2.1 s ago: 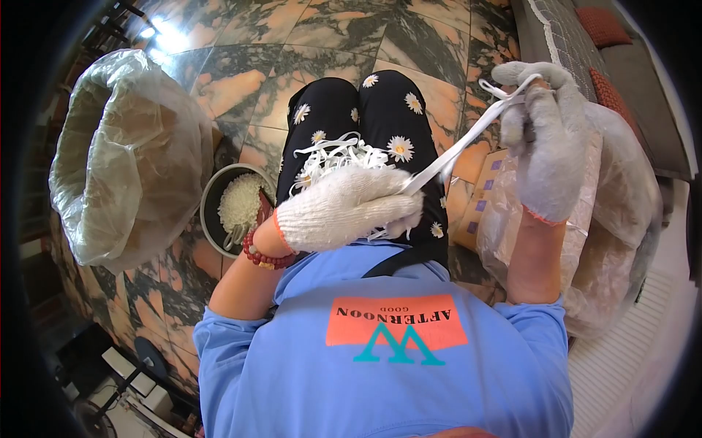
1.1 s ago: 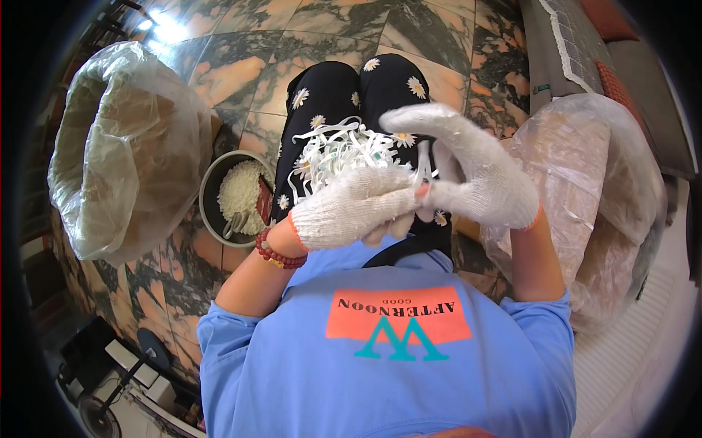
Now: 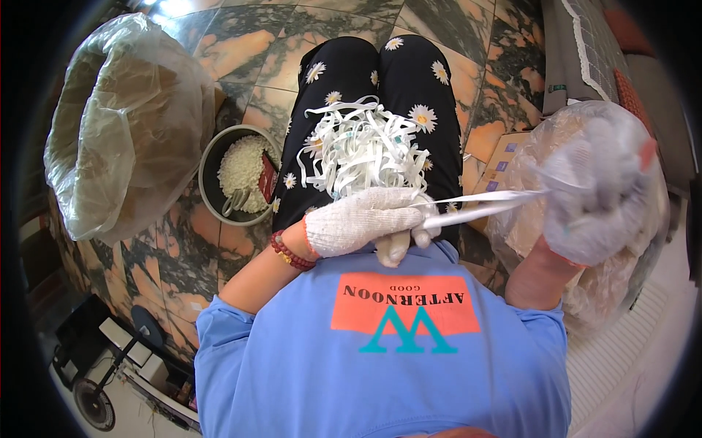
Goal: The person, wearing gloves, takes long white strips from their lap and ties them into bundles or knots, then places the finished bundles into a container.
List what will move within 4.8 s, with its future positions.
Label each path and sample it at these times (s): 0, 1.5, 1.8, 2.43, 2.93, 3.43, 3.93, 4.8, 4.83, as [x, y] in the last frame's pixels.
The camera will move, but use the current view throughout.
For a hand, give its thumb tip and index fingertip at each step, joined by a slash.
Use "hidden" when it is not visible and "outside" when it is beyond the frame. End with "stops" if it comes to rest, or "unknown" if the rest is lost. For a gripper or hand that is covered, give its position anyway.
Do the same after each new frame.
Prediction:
bunch of white strips: [488, 204] [483, 189] [548, 195] hidden hidden hidden hidden hidden hidden
bunch of white strips: hidden hidden hidden hidden hidden [436, 184] [460, 165] [498, 189] [490, 193]
left hand: [422, 209]/[429, 232] [442, 207]/[429, 221] [382, 236]/[364, 247] [256, 171]/[269, 166] [265, 170]/[256, 162] [326, 152]/[326, 125] [422, 197]/[407, 225] [458, 208]/[452, 227] [458, 213]/[453, 232]
right hand: [652, 152]/[629, 182] [551, 112]/[535, 163] [659, 176]/[656, 198] [621, 244]/[626, 225] [434, 202]/[429, 171] [452, 196]/[451, 186] [513, 174]/[514, 161] [567, 177]/[577, 150] [560, 181]/[574, 146]

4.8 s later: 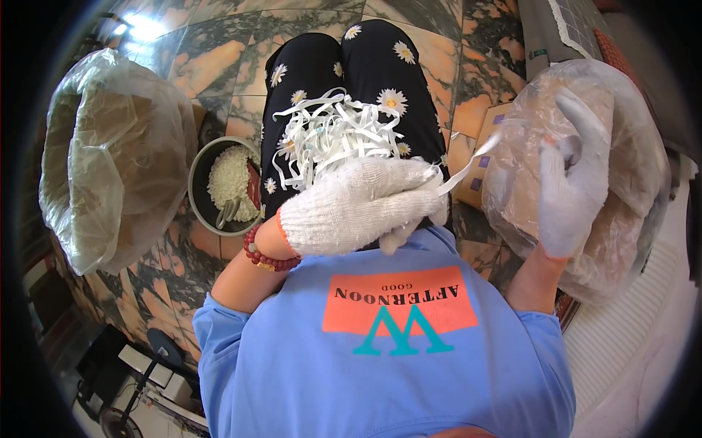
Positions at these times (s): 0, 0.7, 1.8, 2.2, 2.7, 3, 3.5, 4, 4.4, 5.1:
bunch of white strips: [466, 168] [452, 215] [517, 185] [484, 187] [449, 190] [465, 201] [443, 182] [595, 182] hidden hidden
left hand: [433, 194]/[432, 214] [398, 249]/[383, 269] [354, 168]/[368, 190] [359, 176]/[369, 201] [423, 215]/[426, 203] [404, 216]/[394, 222] [395, 202]/[382, 224] [330, 208]/[327, 226] [238, 175]/[246, 171] [276, 167]/[266, 164]
right hand: [543, 143]/[553, 103] [571, 128]/[563, 179] [619, 180]/[615, 167] [404, 175]/[406, 165] [470, 171]/[473, 167] [528, 143]/[522, 138] [463, 163]/[464, 183] [671, 215]/[669, 208] [609, 205]/[614, 187] [546, 99]/[545, 86]

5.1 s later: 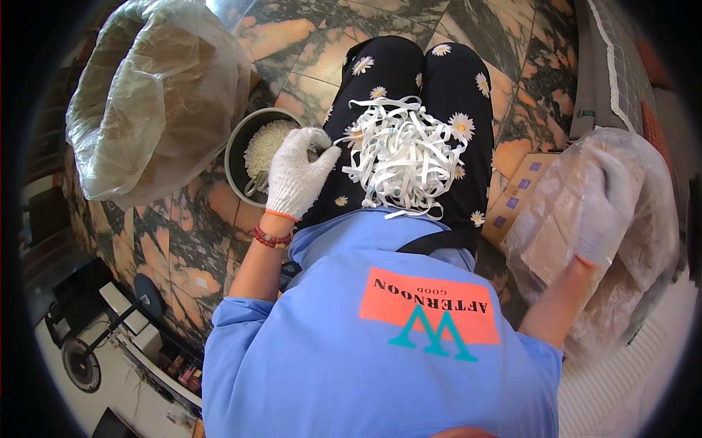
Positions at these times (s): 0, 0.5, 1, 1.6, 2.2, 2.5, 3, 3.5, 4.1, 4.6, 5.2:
bunch of white strips: hidden [365, 96] [405, 74] [389, 146] [477, 141] [485, 174] [494, 225] [472, 228] [472, 182] [469, 153] [543, 169]
left hand: [333, 150]/[324, 144] [327, 149]/[321, 144] [337, 151]/[323, 130] [384, 189]/[374, 106] [437, 171]/[436, 199] [445, 205]/[435, 220] [421, 250]/[393, 271] [433, 180]/[438, 213] [418, 177]/[431, 198] [443, 171]/[442, 127] [434, 201]/[429, 207]
right hand: [594, 167]/[596, 156] [381, 98]/[379, 91] [419, 97]/[409, 92] [386, 163]/[376, 153] [567, 128]/[563, 102] [432, 227]/[427, 168] [616, 160]/[608, 200] [605, 153]/[579, 204] [486, 160]/[462, 132] [485, 143]/[485, 139] [630, 134]/[620, 163]

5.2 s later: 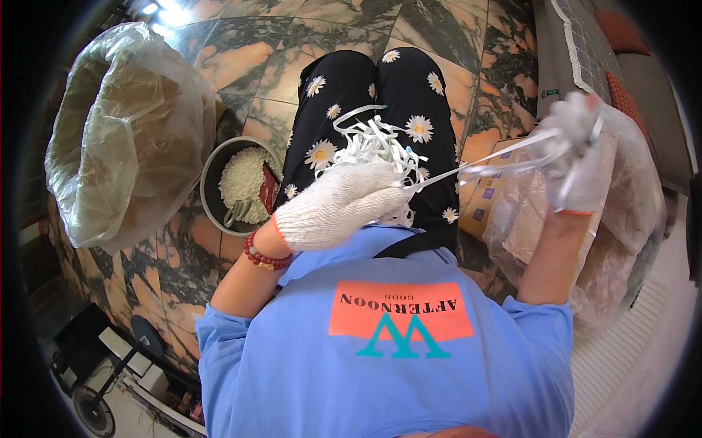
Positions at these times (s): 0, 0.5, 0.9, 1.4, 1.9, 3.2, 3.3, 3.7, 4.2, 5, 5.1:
bunch of white strips: [505, 159] [514, 168] [483, 162] [420, 165] [449, 161] [623, 237] [626, 239] hidden hidden hidden hidden
bunch of white strips: hidden hidden hidden hidden hidden hidden hidden hidden hidden [449, 190] [470, 196]
left hand: [400, 209]/[397, 215] [358, 200]/[350, 224] [386, 167]/[387, 204] [380, 169]/[406, 168] [352, 133]/[371, 142] [397, 155]/[418, 153] [384, 152]/[406, 147] [254, 149]/[267, 145] [254, 179]/[247, 175] [452, 217]/[479, 155] [459, 212]/[471, 180]
right hand: [593, 104]/[587, 136] [642, 153]/[634, 151] [563, 143]/[548, 118] [406, 199]/[395, 187] [473, 169]/[456, 162] [668, 250]/[671, 234] [664, 256]/[665, 247] [600, 238]/[608, 221] [603, 220]/[607, 208] [457, 201]/[462, 188] [471, 202]/[471, 192]

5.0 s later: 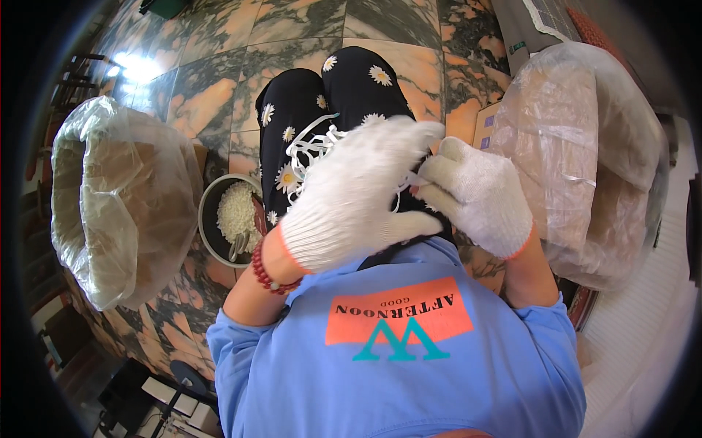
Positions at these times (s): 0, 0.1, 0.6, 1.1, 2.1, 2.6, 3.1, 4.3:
bunch of white strips: [414, 181] [432, 182] [414, 165] [445, 137] [449, 154] [460, 165] [447, 165] [379, 215]
left hand: [419, 209]/[426, 138] [426, 201]/[430, 165] [402, 219]/[413, 198] [370, 209]/[376, 182] [370, 217]/[357, 249] [352, 254]/[337, 277] [376, 198]/[381, 225] [362, 168]/[394, 190]
right hand: [424, 189]/[426, 175] [434, 188]/[431, 178] [478, 107]/[433, 138] [571, 72]/[540, 117] [565, 21]/[571, 51] [589, 49]/[586, 54] [572, 47]/[582, 85] [392, 209]/[387, 205]

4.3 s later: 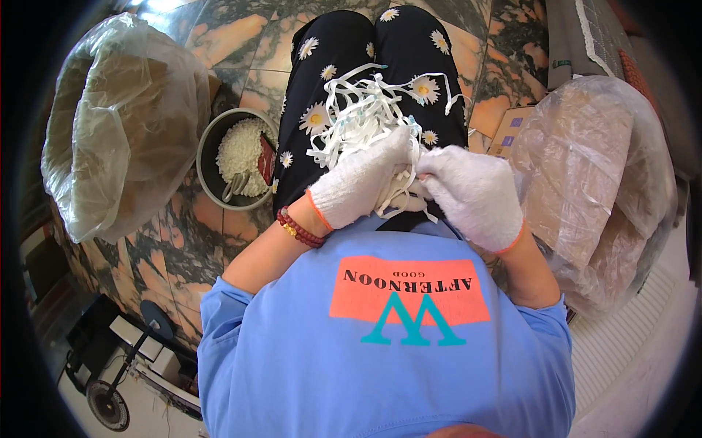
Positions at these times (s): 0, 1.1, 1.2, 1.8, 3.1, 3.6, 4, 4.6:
bunch of white strips: [408, 181] [443, 169] [450, 167] [443, 165] [567, 143] [676, 217] [617, 221] [606, 205]
left hand: [404, 127]/[426, 160] [422, 176]/[406, 205] [415, 175]/[398, 205] [438, 155]/[423, 155] [240, 164]/[242, 165] [248, 158]/[244, 157] [255, 140]/[251, 142] [254, 133]/[250, 136]
right hand: [425, 177]/[421, 172] [480, 140]/[477, 152] [512, 134]/[508, 148] [460, 107]/[460, 98] [660, 141]/[656, 160] unknown

